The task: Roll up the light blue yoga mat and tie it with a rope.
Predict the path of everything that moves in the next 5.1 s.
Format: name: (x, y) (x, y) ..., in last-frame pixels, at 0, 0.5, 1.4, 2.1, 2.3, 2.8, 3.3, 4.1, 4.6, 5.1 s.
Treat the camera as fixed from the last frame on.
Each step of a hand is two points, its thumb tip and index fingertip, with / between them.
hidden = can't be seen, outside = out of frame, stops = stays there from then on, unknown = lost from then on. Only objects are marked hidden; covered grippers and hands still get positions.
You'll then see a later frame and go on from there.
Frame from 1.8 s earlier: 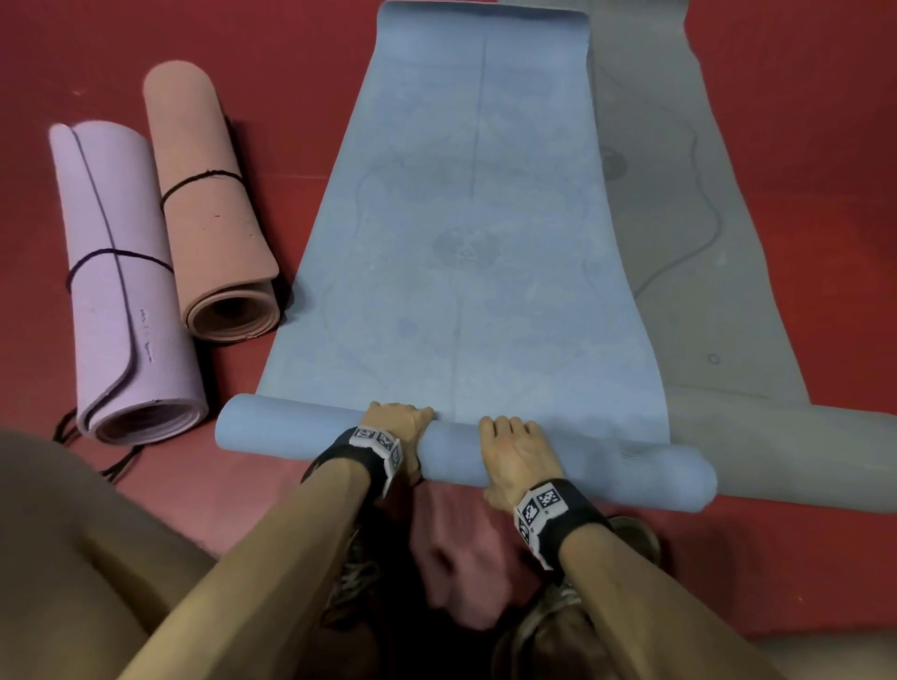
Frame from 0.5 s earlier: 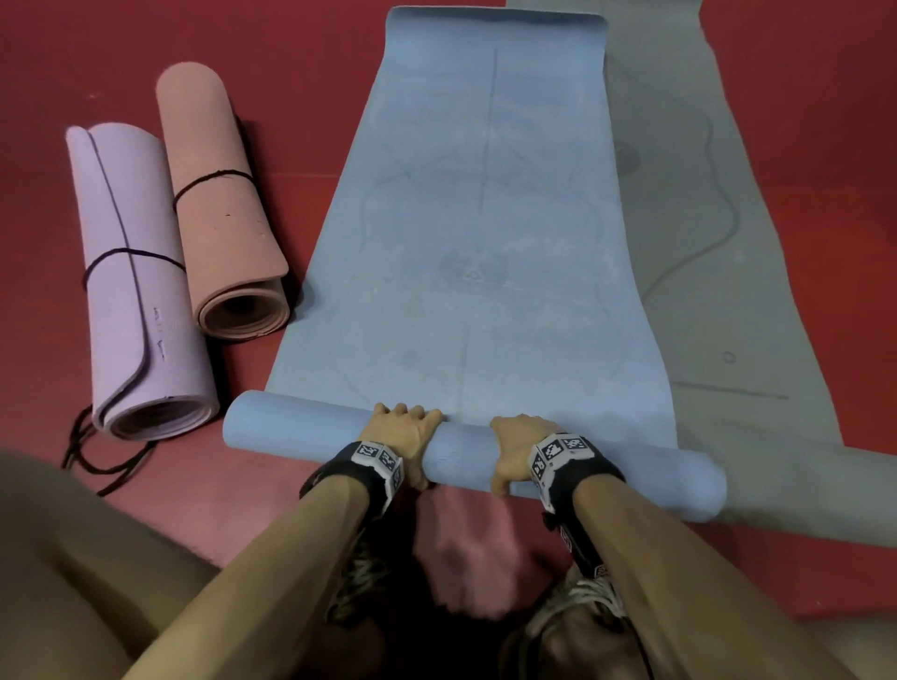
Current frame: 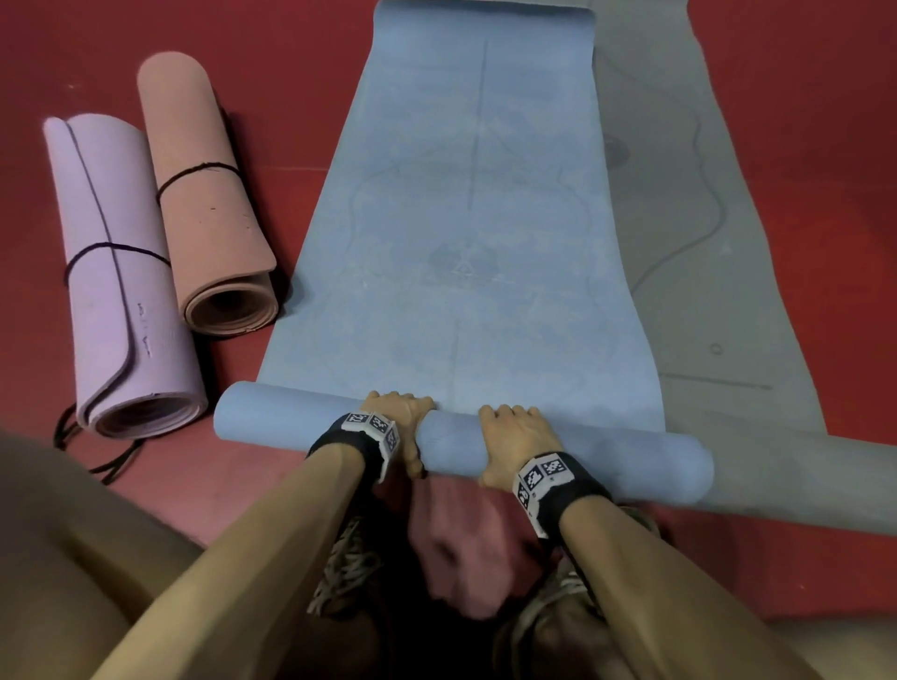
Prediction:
left hand: (420, 474)/(428, 415) (418, 468)/(422, 424) (418, 467)/(424, 425) (422, 460)/(431, 401) (419, 456)/(429, 405) (424, 456)/(430, 398) (421, 451)/(430, 408) (416, 447)/(427, 403) (419, 449)/(429, 390) (403, 454)/(419, 416)
right hand: (489, 470)/(489, 426) (488, 476)/(488, 424) (484, 476)/(485, 421) (490, 472)/(487, 426) (489, 467)/(489, 413) (498, 467)/(491, 419) (499, 462)/(496, 409) (502, 467)/(497, 409) (510, 458)/(501, 416) (502, 459)/(499, 404)

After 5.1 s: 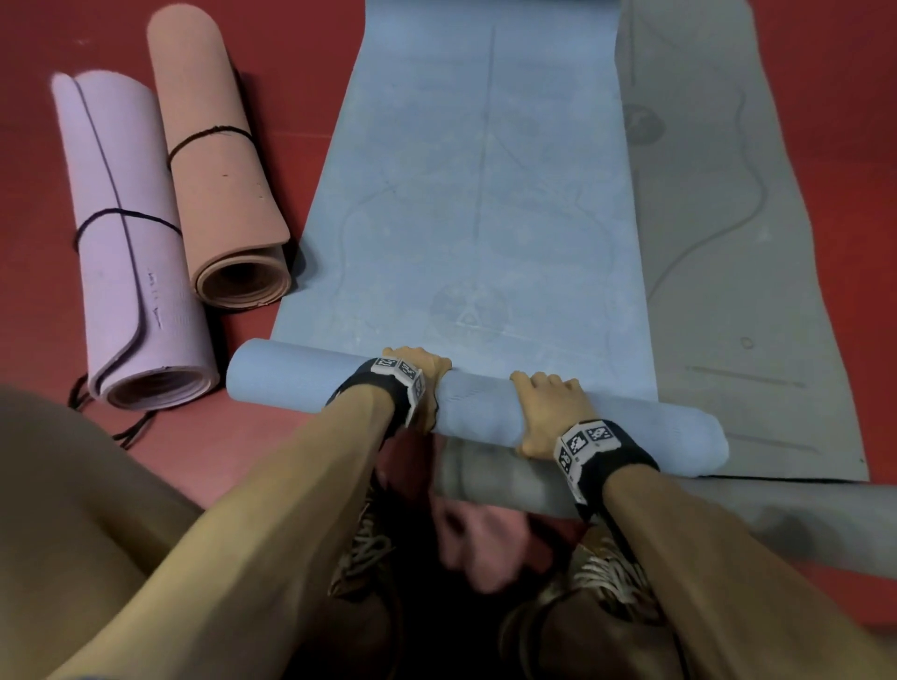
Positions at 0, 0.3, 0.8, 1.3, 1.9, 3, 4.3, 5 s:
left hand: (416, 439)/(432, 400) (428, 436)/(438, 380) (426, 424)/(437, 381) (427, 434)/(438, 373) (421, 434)/(435, 393) (428, 451)/(446, 383) (430, 430)/(440, 378) (428, 443)/(438, 371)
right hand: (517, 448)/(516, 391) (524, 449)/(520, 398) (518, 453)/(514, 391) (526, 453)/(522, 411) (517, 461)/(518, 399) (517, 463)/(516, 405) (517, 454)/(512, 391) (523, 453)/(516, 405)

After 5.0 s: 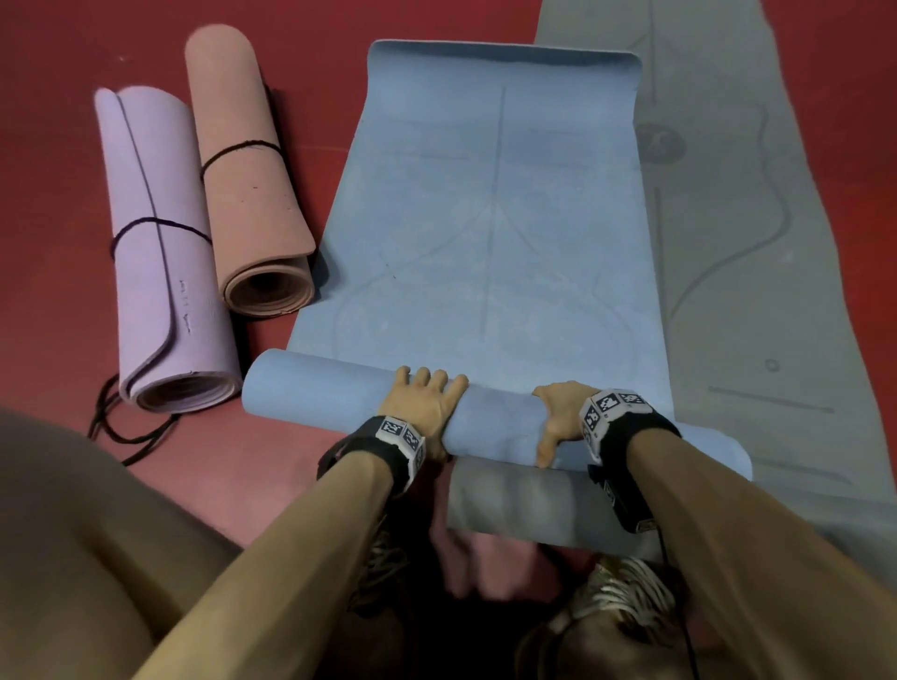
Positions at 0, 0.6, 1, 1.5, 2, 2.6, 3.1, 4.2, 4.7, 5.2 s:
light blue yoga mat: (492, 278) (491, 280) (491, 281) (490, 279) (485, 282) (484, 279) (486, 281) (480, 295) (480, 296) (484, 305)
left hand: (446, 456)/(458, 384) (440, 454)/(454, 394) (439, 454)/(456, 381) (436, 442)/(451, 389) (445, 447)/(454, 391) (447, 435)/(455, 366) (443, 431)/(451, 379) (432, 472)/(453, 406) (450, 452)/(455, 384) (455, 454)/(466, 402)
right hand: (542, 469)/(535, 420) (531, 473)/(535, 410) (540, 471)/(535, 416) (534, 465)/(537, 405) (540, 466)/(536, 402) (539, 451)/(537, 395) (531, 459)/(535, 391) (535, 458)/(534, 403) (553, 464)/(536, 404) (527, 467)/(521, 406)

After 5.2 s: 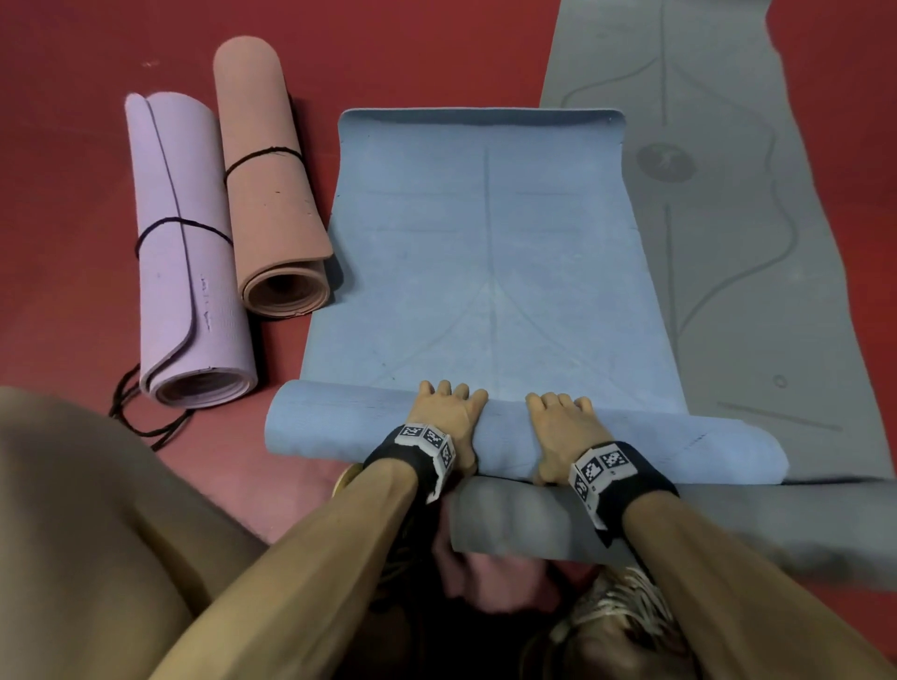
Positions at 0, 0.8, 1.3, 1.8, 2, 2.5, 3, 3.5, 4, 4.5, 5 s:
left hand: (464, 457)/(476, 406) (439, 445)/(455, 392) (446, 455)/(451, 377) (436, 459)/(446, 405) (440, 462)/(448, 389) (439, 460)/(447, 403) (445, 463)/(453, 388) (441, 464)/(448, 413) (450, 469)/(458, 390) (439, 458)/(447, 413) (449, 471)/(456, 393)
right hand: (535, 473)/(530, 413) (539, 469)/(533, 395) (552, 463)/(538, 405) (538, 469)/(538, 400) (546, 467)/(544, 411) (546, 474)/(537, 400) (546, 465)/(546, 410) (542, 479)/(539, 400) (548, 470)/(547, 414) (541, 477)/(537, 397) (549, 466)/(546, 410)

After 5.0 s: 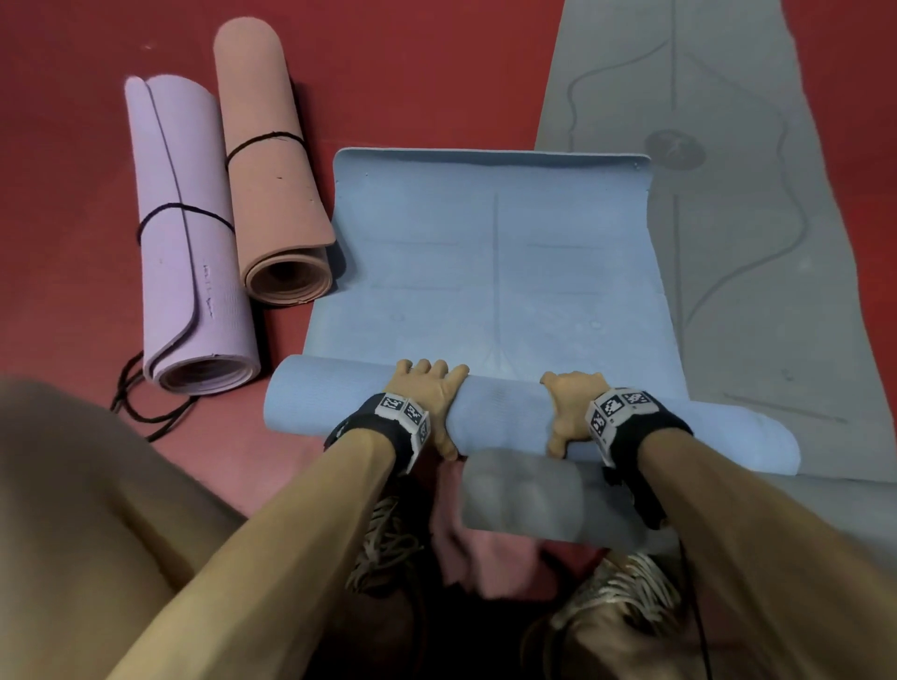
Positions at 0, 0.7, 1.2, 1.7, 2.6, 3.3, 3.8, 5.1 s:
light blue yoga mat: (500, 318) (498, 322) (501, 326) (499, 324) (498, 328) (498, 337) (503, 340) (507, 345)
left hand: (452, 459)/(459, 382) (448, 453)/(456, 391) (451, 458)/(457, 390) (453, 451)/(460, 387) (449, 451)/(460, 393) (438, 443)/(449, 407) (455, 461)/(468, 369) (456, 445)/(469, 387)

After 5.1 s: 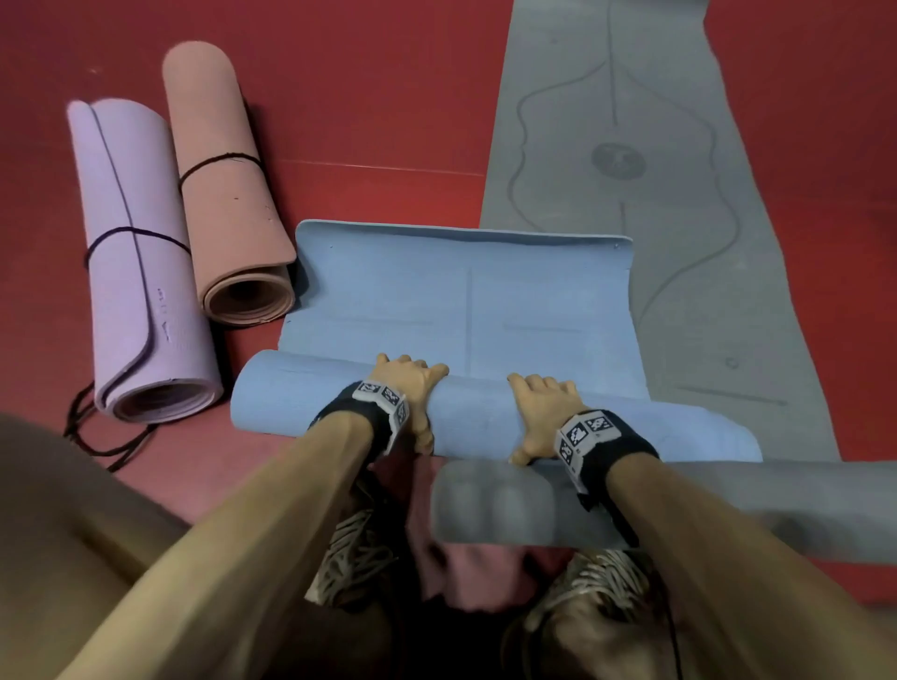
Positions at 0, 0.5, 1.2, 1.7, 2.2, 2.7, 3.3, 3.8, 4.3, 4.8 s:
light blue yoga mat: (471, 351) (470, 354) (470, 360) (476, 357) (474, 370) (482, 370) (485, 379) (483, 377) (481, 380) (481, 394)
left hand: (427, 452)/(436, 394) (435, 460)/(439, 376) (422, 443)/(432, 392) (438, 450)/(437, 359) (429, 446)/(437, 392) (439, 463)/(447, 371) (432, 450)/(446, 386) (437, 456)/(449, 380) (440, 449)/(450, 378) (436, 462)/(452, 389)
right hand: (513, 465)/(515, 389) (519, 454)/(521, 398) (505, 461)/(514, 367) (521, 441)/(521, 388) (508, 465)/(511, 380) (519, 452)/(518, 399) (506, 464)/(515, 392) (517, 454)/(515, 393) (506, 452)/(517, 385) (524, 453)/(515, 390)

